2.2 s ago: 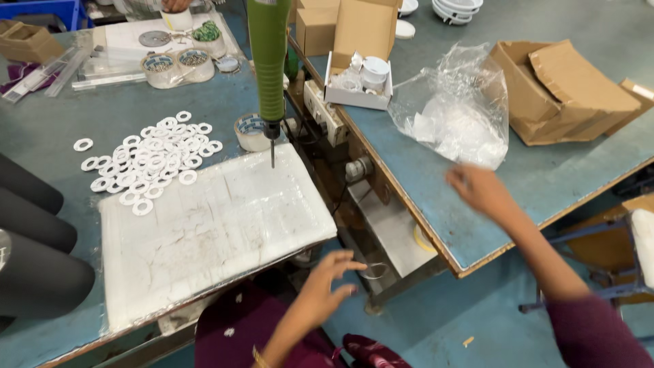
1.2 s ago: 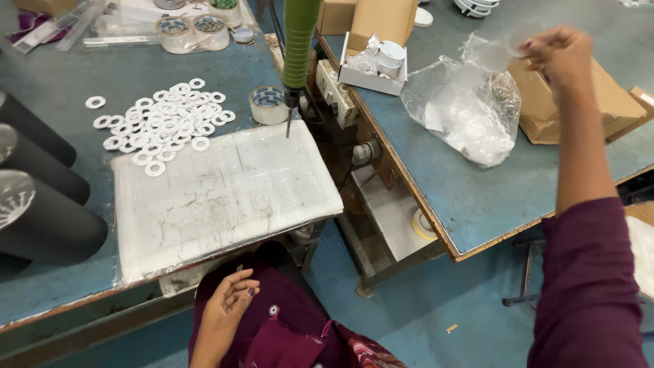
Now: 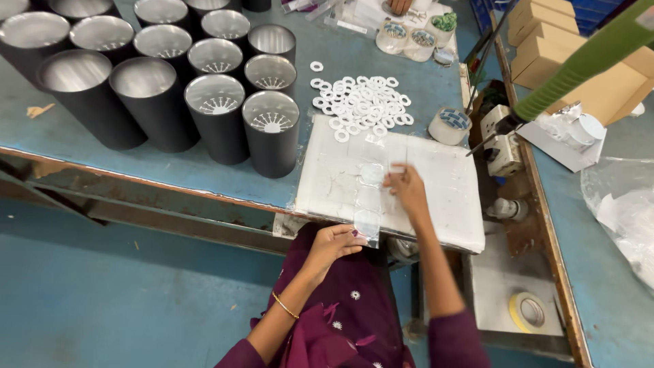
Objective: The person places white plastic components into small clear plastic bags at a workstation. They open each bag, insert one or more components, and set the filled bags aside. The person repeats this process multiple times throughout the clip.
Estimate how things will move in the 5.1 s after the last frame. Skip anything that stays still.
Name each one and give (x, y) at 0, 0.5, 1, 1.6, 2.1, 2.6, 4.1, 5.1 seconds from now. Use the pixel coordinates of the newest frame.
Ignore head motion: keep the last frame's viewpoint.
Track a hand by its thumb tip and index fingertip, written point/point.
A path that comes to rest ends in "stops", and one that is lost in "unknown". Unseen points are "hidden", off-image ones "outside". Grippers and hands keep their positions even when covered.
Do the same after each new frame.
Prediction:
clear plastic sleeve: (370, 199) (376, 201) (364, 191) (365, 196) (369, 194) (372, 195) (371, 193) (378, 231)
left hand: (353, 232)/(361, 229) (350, 237)/(359, 238) (342, 226)/(348, 223) (337, 230)/(342, 232) (345, 240)/(351, 243) (353, 245)/(360, 248) (367, 245)/(371, 250) (361, 244)/(362, 246)
right hand: (391, 172)/(392, 161) (396, 200)/(392, 196) (375, 205)/(370, 202) (367, 204)/(363, 202) (363, 255)/(368, 242) (360, 255)/(364, 244) (374, 257)/(374, 244) (413, 236)/(406, 235)

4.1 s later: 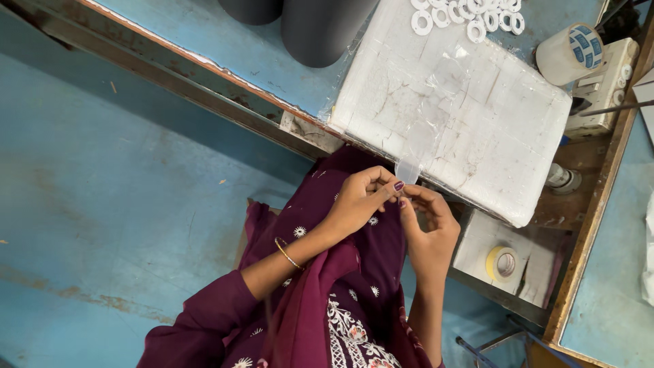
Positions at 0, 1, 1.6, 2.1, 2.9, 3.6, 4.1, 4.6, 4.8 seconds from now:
clear plastic sleeve: (427, 123) (414, 171) (428, 151) (435, 123) (439, 87) (431, 92) (432, 93) (425, 101) (430, 97)
left hand: (398, 184)/(399, 189) (390, 180)/(390, 182) (397, 155)/(413, 155) (426, 120)/(435, 120) (454, 104)/(433, 92) (447, 116)/(424, 98) (438, 97)/(430, 92) (413, 71)/(421, 77) (429, 75)/(423, 76)
right hand: (404, 202)/(408, 187) (454, 189)/(447, 184) (444, 156)/(436, 153) (457, 110)/(457, 83) (460, 91)/(464, 64) (446, 98)/(454, 70) (439, 93)/(444, 73) (445, 85)/(442, 82) (448, 83)/(448, 77)

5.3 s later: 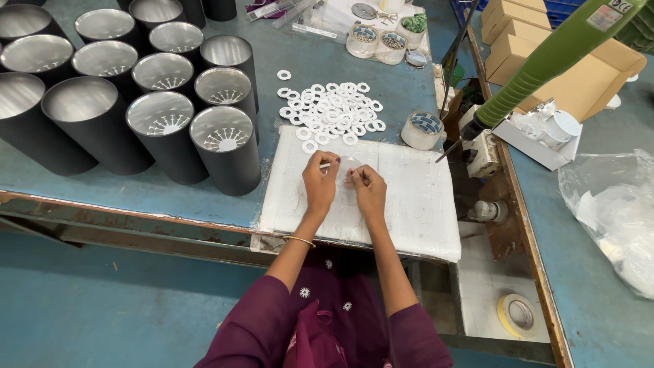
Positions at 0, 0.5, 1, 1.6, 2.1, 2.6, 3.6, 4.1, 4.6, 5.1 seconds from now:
clear plastic sleeve: (345, 184) (348, 185) (349, 192) (349, 199) (349, 206) (347, 212) (340, 205) (343, 194) (344, 186) (344, 184)
left hand: (338, 158)/(336, 159) (337, 157)/(335, 159) (347, 156)/(340, 147) (341, 161)/(341, 146) (348, 157)/(350, 152) (333, 147)/(340, 148) (309, 151)/(314, 149) (322, 148)/(329, 151) (306, 145)/(311, 145) (325, 137)/(332, 140)
right hand: (350, 169)/(349, 176) (358, 155)/(355, 154) (355, 156)/(354, 156) (355, 160)/(361, 153) (367, 159)/(364, 158) (359, 162)/(370, 151) (359, 168)/(358, 155) (364, 166)/(360, 161) (374, 172)/(369, 167) (352, 185)/(341, 191)

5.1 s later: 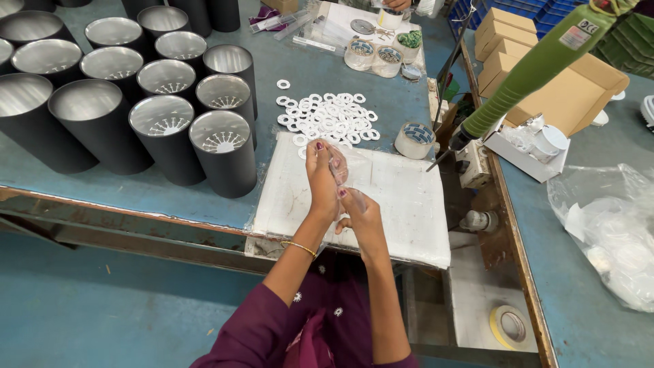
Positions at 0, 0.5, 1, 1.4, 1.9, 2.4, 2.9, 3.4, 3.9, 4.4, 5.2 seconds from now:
large clear plastic bag of white parts: (605, 230) (605, 230) (605, 230) (605, 230) (605, 230) (605, 230) (605, 230) (620, 232) (605, 283) (634, 297) (600, 281)
clear plastic sleeve: (337, 189) (304, 170) (316, 192) (303, 189) (292, 205) (307, 229) (297, 239) (299, 238) (299, 245) (296, 247) (291, 285)
stack of translucent white discs: hidden (376, 206) (319, 230) (332, 229) (391, 211) (385, 197) stops
left hand: (320, 143)/(327, 146) (289, 136)/(286, 139) (313, 153)/(304, 161) (283, 139)/(275, 135) (228, 148)/(233, 152) (273, 175)/(276, 176) (272, 175)/(277, 181) (274, 176)/(277, 183) (284, 179)/(283, 191) (287, 183)/(288, 194) (283, 214)/(277, 206)
right hand: (345, 190)/(334, 196) (386, 196)/(370, 185) (324, 215)/(310, 214) (352, 217)/(325, 209) (395, 192)/(388, 188) (368, 190)/(376, 191) (504, 204)/(516, 197) (579, 256)/(577, 251) (594, 299)/(616, 303) outside (607, 300)/(599, 293)

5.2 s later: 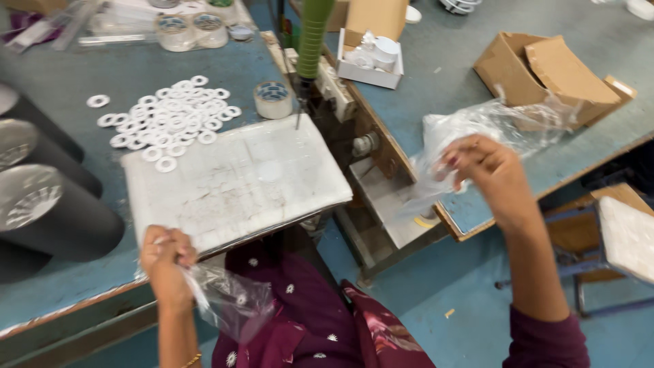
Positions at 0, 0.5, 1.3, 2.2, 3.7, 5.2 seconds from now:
clear plastic sleeve: (227, 296) (243, 335) (232, 247) (235, 260) (231, 261) (228, 273)
clear plastic sleeve: (419, 196) (261, 231) (224, 184) (205, 180) (204, 181) (200, 210)
left hand: (178, 238)/(166, 234) (276, 238)/(259, 235) (188, 179)/(195, 182) (196, 184)/(198, 194) (207, 194)/(180, 173) (191, 207)/(180, 184)
right hand: (455, 159)/(449, 157) (269, 212)/(267, 209) (236, 150)/(236, 146) (224, 176)/(228, 180) (224, 194)/(227, 177) (199, 204)/(195, 198)

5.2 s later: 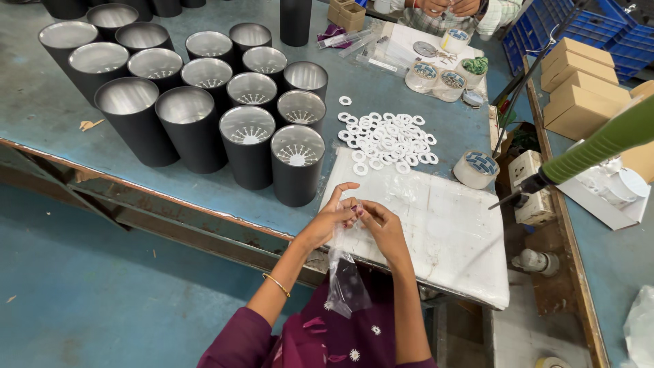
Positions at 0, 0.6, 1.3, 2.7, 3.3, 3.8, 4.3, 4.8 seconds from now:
clear plastic sleeve: (345, 281) (357, 273) (344, 275) (347, 267) (349, 266) (345, 275) (350, 275) (350, 280)
clear plastic sleeve: (358, 217) (370, 212) (373, 205) (373, 206) (370, 211) (370, 215) (367, 218) (374, 216)
left hand: (356, 211)/(359, 188) (355, 200)/(361, 194) (362, 203)/(360, 203) (364, 208)/(360, 213) (358, 200)/(356, 209) (366, 205)/(366, 214) (360, 199)/(359, 208) (357, 199)/(354, 207)
right hand: (361, 212)/(358, 204) (403, 198)/(391, 198) (391, 194)/(392, 196) (367, 221)/(365, 192) (373, 209)/(382, 200) (374, 215)/(374, 208) (375, 224)/(378, 217) (423, 226)/(427, 225)

